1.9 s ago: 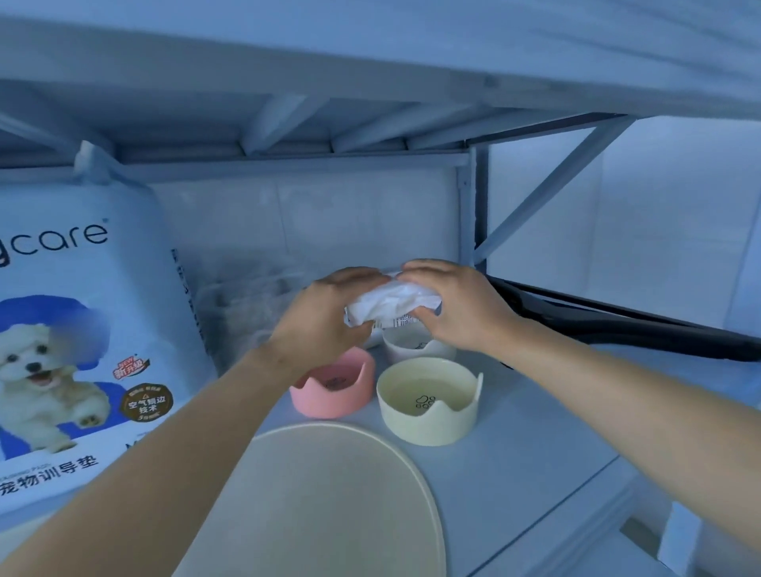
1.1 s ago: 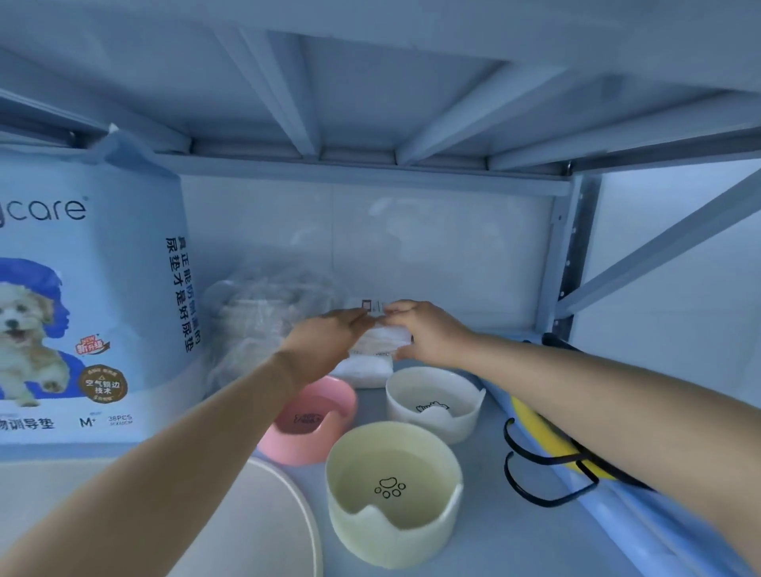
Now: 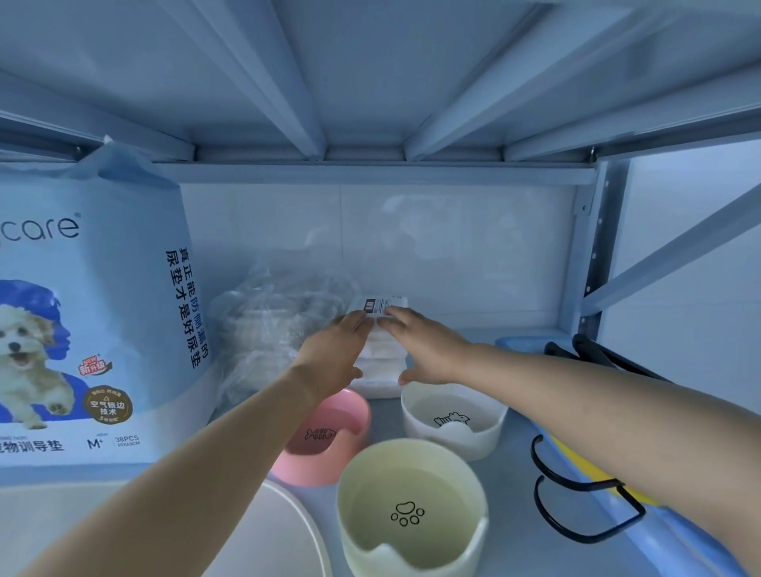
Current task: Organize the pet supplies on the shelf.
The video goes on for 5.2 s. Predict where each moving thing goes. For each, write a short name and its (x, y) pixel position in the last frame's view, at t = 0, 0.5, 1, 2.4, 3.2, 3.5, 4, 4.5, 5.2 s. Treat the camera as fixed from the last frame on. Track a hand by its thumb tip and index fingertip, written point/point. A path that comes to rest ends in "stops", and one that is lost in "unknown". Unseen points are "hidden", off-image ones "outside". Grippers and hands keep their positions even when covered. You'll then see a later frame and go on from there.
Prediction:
white tissue pack with printed label: (380, 330) (378, 326) (384, 321) (413, 315) (410, 314) (412, 312) (416, 311) (409, 313) (419, 313)
white tissue pack: (379, 377) (379, 377) (384, 369) (420, 359) (419, 359) (419, 356) (421, 356) (412, 359) (412, 359)
left hand: (361, 366)/(371, 318) (360, 370)/(375, 314) (363, 361)/(386, 309) (387, 356)/(413, 309) (395, 371)/(409, 311) (386, 360)/(412, 305) (397, 357)/(419, 308) (366, 325)/(382, 293) (270, 338)/(275, 308)
right hand: (399, 380)/(379, 316) (397, 374)/(383, 315) (399, 368)/(392, 312) (447, 345)/(428, 304) (443, 361)/(425, 308) (448, 362)/(429, 308) (449, 354)/(436, 304) (407, 326)/(403, 301) (283, 344)/(293, 315)

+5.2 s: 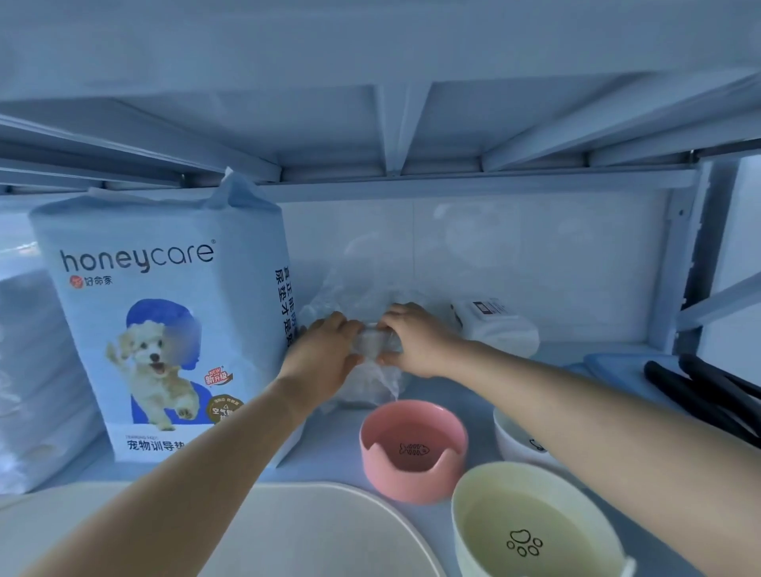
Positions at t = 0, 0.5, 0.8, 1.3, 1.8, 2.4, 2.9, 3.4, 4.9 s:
clear plastic bag of tissue packs: (363, 343) (384, 341) (409, 342) (429, 338) (427, 345) stops
left hand: (360, 352)/(362, 322) (368, 354)/(394, 320) (398, 352)/(422, 319) (418, 355)/(438, 319) (468, 398)/(482, 363) (429, 495)/(449, 475) (424, 520)/(442, 450) (456, 568)/(494, 526) (386, 494)/(431, 444)
right hand: (374, 358)/(379, 329) (405, 358)/(403, 327) (437, 357)/(432, 324) (456, 355)/(445, 322) (512, 386)/(494, 354) (490, 510)/(478, 498) (495, 494)/(489, 495) (540, 552)/(535, 566) outside

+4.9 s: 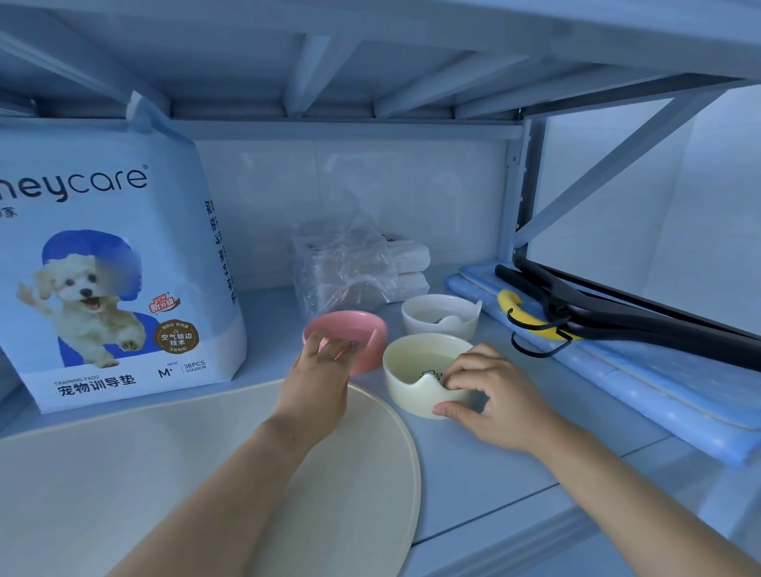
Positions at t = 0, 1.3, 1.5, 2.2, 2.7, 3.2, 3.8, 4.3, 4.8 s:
cream paw-print pet bowl: (430, 375) (443, 290) (459, 274) (459, 278) (442, 289) (429, 305) stops
left hand: (334, 369)/(363, 328) (376, 337)/(385, 298) (390, 331)/(406, 296) (423, 325)/(439, 311) (412, 332)/(420, 314) (377, 345)/(381, 338) (369, 356)/(382, 333) stops
right hand: (433, 410)/(444, 398) (453, 311)/(461, 300) (466, 287)/(469, 272) (465, 283)/(471, 281) (448, 298)/(458, 291) (438, 317)/(460, 303) (431, 307)/(452, 311) (432, 300)/(451, 306) (427, 305)/(432, 293)

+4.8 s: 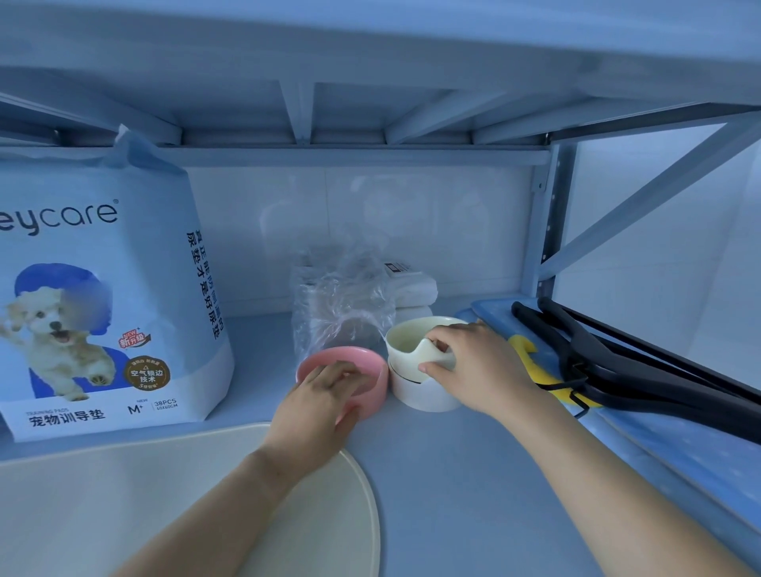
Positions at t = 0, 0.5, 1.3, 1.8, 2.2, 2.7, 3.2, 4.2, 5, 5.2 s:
left hand: (353, 405)/(370, 377) (348, 402)/(359, 375) (348, 401)/(359, 380) (344, 395)/(352, 376) (328, 400)/(321, 394) (323, 399)/(325, 390) (335, 406)/(323, 394) (338, 414)/(325, 398) (333, 417)/(329, 397) (337, 413)/(325, 402)
right hand: (417, 354)/(426, 340) (421, 354)/(427, 334) (425, 355)/(424, 334) (388, 361)/(376, 339) (360, 396)/(342, 385) (350, 399)/(343, 389) (353, 402)/(345, 396) (348, 402)/(339, 390) (348, 404)/(344, 397) (354, 402)/(345, 398)

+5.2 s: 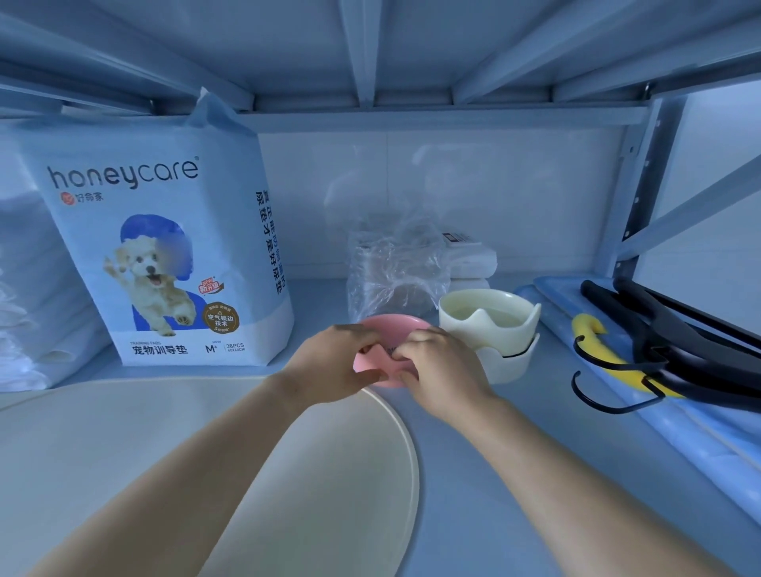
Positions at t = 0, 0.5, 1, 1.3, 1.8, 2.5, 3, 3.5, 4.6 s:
left hand: (386, 372)/(375, 360) (337, 374)/(339, 354) (188, 389)/(190, 374) (11, 415)/(23, 397) outside outside outside outside outside
right hand: (403, 363)/(394, 358) (376, 360)/(370, 340) (200, 382)/(204, 358) (30, 401)/(47, 373) outside outside outside outside outside

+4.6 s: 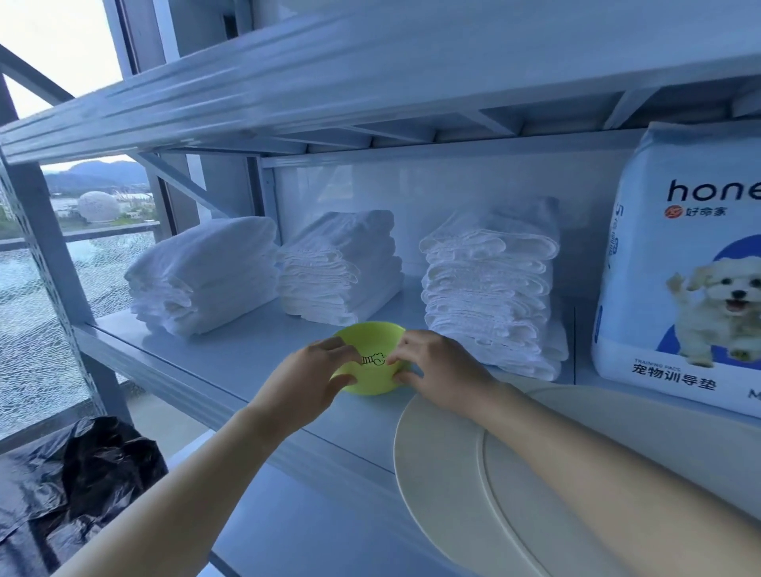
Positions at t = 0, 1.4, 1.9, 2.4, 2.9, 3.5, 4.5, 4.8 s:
lime green pet bowl: (370, 357) outside outside outside outside outside outside outside
left hand: (355, 375)/(363, 361) outside outside outside outside outside outside outside
right hand: (392, 375)/(386, 359) outside outside outside outside outside outside outside

